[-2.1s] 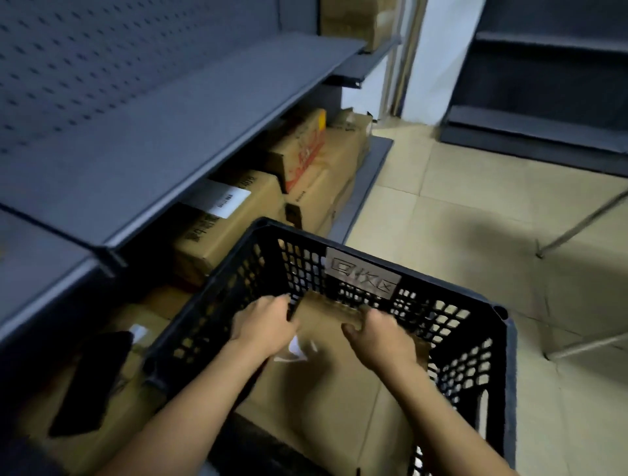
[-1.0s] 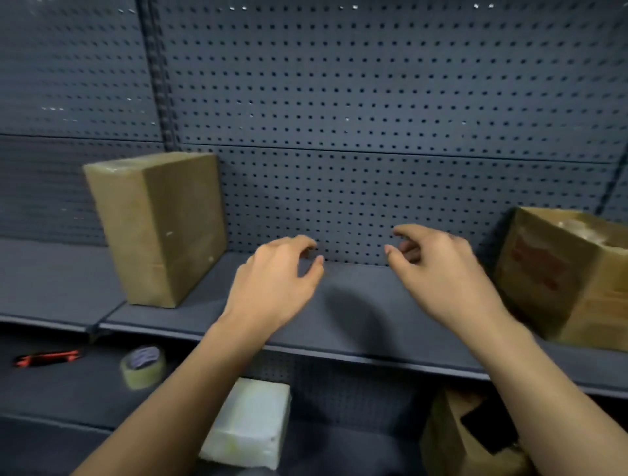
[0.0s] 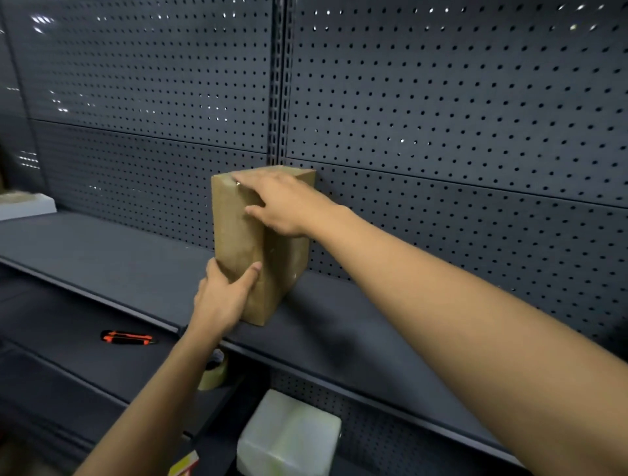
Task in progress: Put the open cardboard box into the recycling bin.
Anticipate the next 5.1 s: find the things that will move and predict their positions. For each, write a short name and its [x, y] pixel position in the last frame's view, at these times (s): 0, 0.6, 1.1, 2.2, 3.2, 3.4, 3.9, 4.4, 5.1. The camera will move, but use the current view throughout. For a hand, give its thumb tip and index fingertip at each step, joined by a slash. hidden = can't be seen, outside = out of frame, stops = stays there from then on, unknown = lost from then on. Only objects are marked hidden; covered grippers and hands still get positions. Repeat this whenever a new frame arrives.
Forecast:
plain brown cardboard box: [261, 245] [284, 242] [384, 262] [523, 357] [496, 367] [496, 367] [493, 365] [499, 359] [501, 354]
left hand: [261, 255]/[226, 259] [250, 254]/[240, 270] [347, 288]/[303, 271] [485, 331]/[443, 301] [470, 328]/[452, 305] [474, 318]/[439, 287] [519, 368]/[462, 317] [463, 323]/[456, 315] [586, 360]/[558, 329]
right hand: [246, 205]/[236, 169] [312, 212]/[331, 179] [457, 265]/[477, 261] outside [585, 358]/[575, 344] [595, 344]/[591, 330] [566, 330]/[561, 318] [613, 368]/[595, 342] [624, 431]/[621, 382]

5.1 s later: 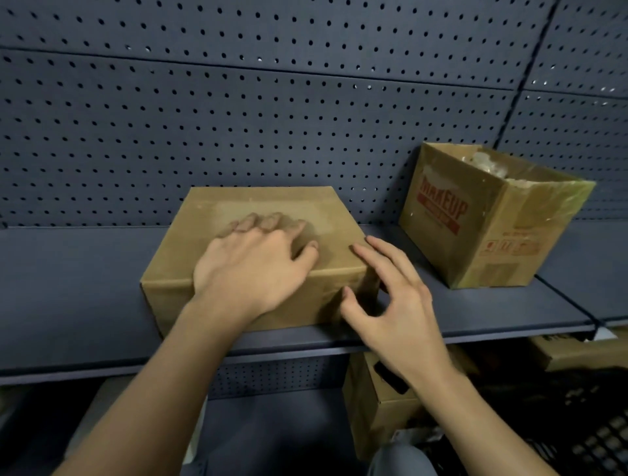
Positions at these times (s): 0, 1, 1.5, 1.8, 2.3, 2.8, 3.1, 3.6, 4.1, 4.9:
right hand: [346, 289]/[351, 245] [348, 291]/[353, 247] [360, 288]/[354, 249] [348, 291]/[355, 247] [352, 290]/[355, 246] [350, 294]/[354, 254] [349, 292]/[361, 250] [348, 291]/[354, 295] [369, 294]/[368, 303] [344, 311]/[373, 305]

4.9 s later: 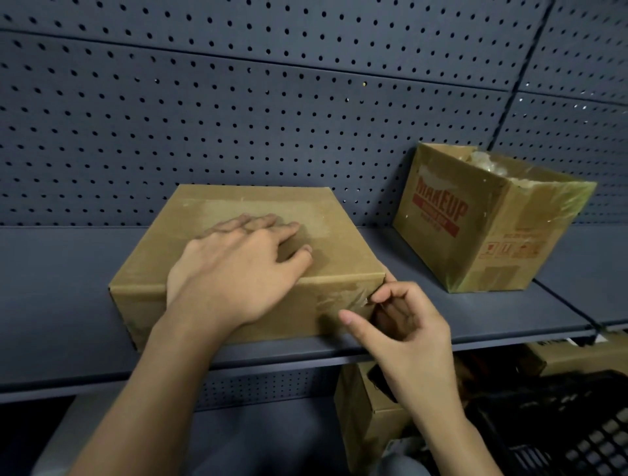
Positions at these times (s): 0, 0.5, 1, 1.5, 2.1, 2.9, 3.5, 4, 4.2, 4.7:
plain brown cardboard box: [249, 265] [246, 265] [237, 261] [216, 266] [210, 268] [192, 273] [189, 274] [189, 281] [193, 283] [190, 278]
strip of clear packing tape: [360, 299] [378, 301] [374, 312] [354, 323] [345, 306] [366, 290] [326, 273] [315, 284] [304, 297] [317, 293]
left hand: [314, 235]/[303, 205] [310, 241]/[303, 211] [296, 237]/[295, 215] [355, 267]/[333, 221] [343, 273]/[329, 216] [292, 304]/[309, 234] [311, 275]/[295, 227] [275, 305]/[288, 229] [251, 315]/[279, 241] [281, 291]/[277, 219]
right hand: [341, 317]/[373, 310] [374, 307]/[383, 324] [394, 309]/[392, 312] [372, 307]/[357, 311] [369, 291]/[353, 298] [411, 241]/[408, 263] [295, 290]/[311, 248] [328, 282]/[311, 280] [313, 289]/[305, 301] [281, 305]/[304, 295]

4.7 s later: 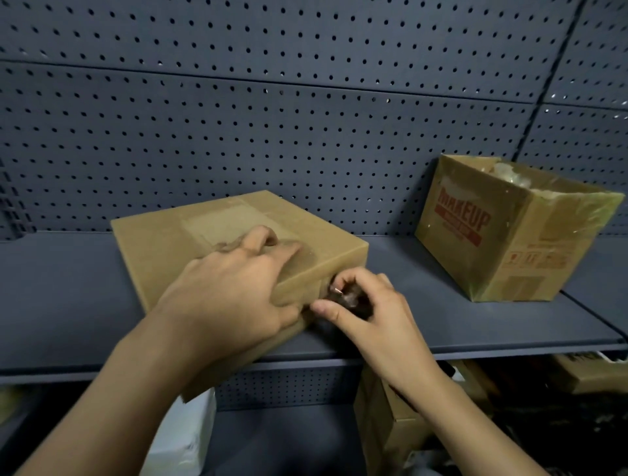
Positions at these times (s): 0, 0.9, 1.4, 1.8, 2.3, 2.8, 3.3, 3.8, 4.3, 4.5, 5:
strip of clear packing tape: [343, 296] [319, 306] [338, 303] [360, 300] [361, 307] [366, 313] [362, 309] [368, 318] [365, 316] [371, 310] [369, 307]
left hand: [311, 294]/[307, 228] [273, 300]/[290, 234] [270, 293]/[292, 233] [304, 280]/[284, 251] [293, 279]/[279, 248] [289, 281]/[273, 251] [288, 284]/[276, 254] [279, 292]/[278, 256] [281, 294]/[277, 255] [283, 287]/[277, 259] [339, 270]/[311, 240]
right hand: [311, 306]/[331, 298] [327, 299]/[333, 314] [344, 286]/[342, 302] [318, 298]/[368, 314] [335, 293]/[328, 267] [360, 284]/[351, 289] [357, 284]/[351, 291] [378, 295]/[353, 298] [358, 311]/[350, 293] [343, 314]/[354, 307] [345, 305]/[346, 304]

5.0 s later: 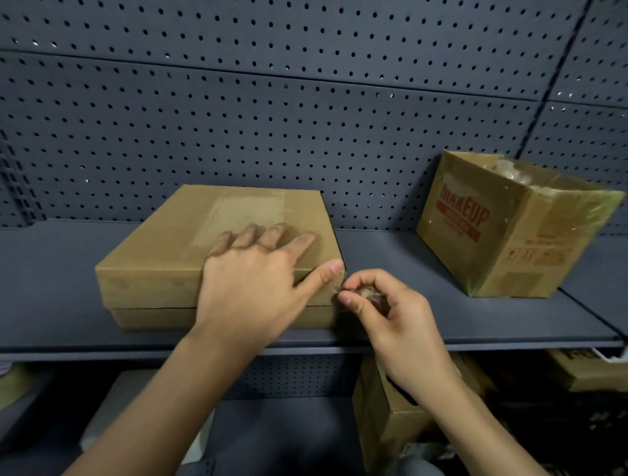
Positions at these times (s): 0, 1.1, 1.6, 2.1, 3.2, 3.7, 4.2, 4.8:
plain brown cardboard box: [232, 257] [218, 260] [220, 264] [222, 260] [274, 255] [271, 255] [276, 248] [271, 250]
strip of clear packing tape: [366, 297] [399, 289] [386, 290] hidden hidden hidden [386, 282] [382, 290]
left hand: [337, 260]/[312, 231] [297, 274]/[298, 237] [289, 271]/[294, 244] [290, 265]/[259, 225] [199, 273]/[234, 220] [319, 274]/[307, 243] [322, 252]/[303, 243] [313, 249]/[299, 241]
right hand: [342, 294]/[344, 293] [410, 261]/[395, 276] [373, 257]/[376, 281] [364, 209]/[350, 198] [397, 263]/[369, 237] [367, 234]/[355, 224] [347, 282]/[362, 229] [349, 281]/[368, 234]

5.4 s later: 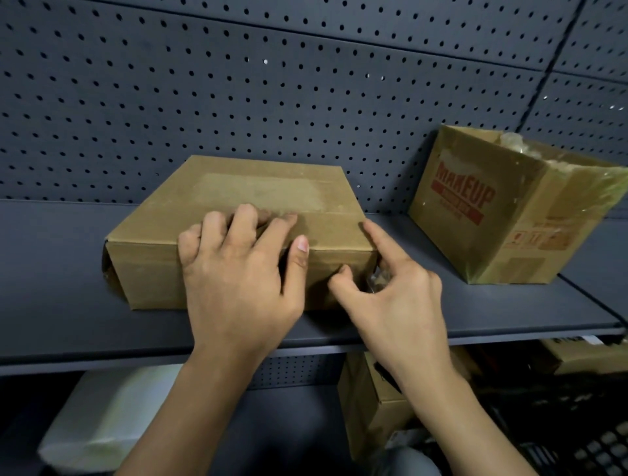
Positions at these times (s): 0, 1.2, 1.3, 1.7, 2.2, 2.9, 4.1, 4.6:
strip of clear packing tape: [377, 279] [379, 284] [378, 285] [378, 291] [379, 289] [373, 290] [374, 295] [377, 300]
right hand: [340, 268]/[363, 212] [339, 268]/[364, 213] [339, 267]/[362, 213] [344, 273]/[366, 211] [358, 278]/[367, 216] [339, 272]/[364, 215] [342, 274]/[361, 218] [333, 283]/[366, 231]

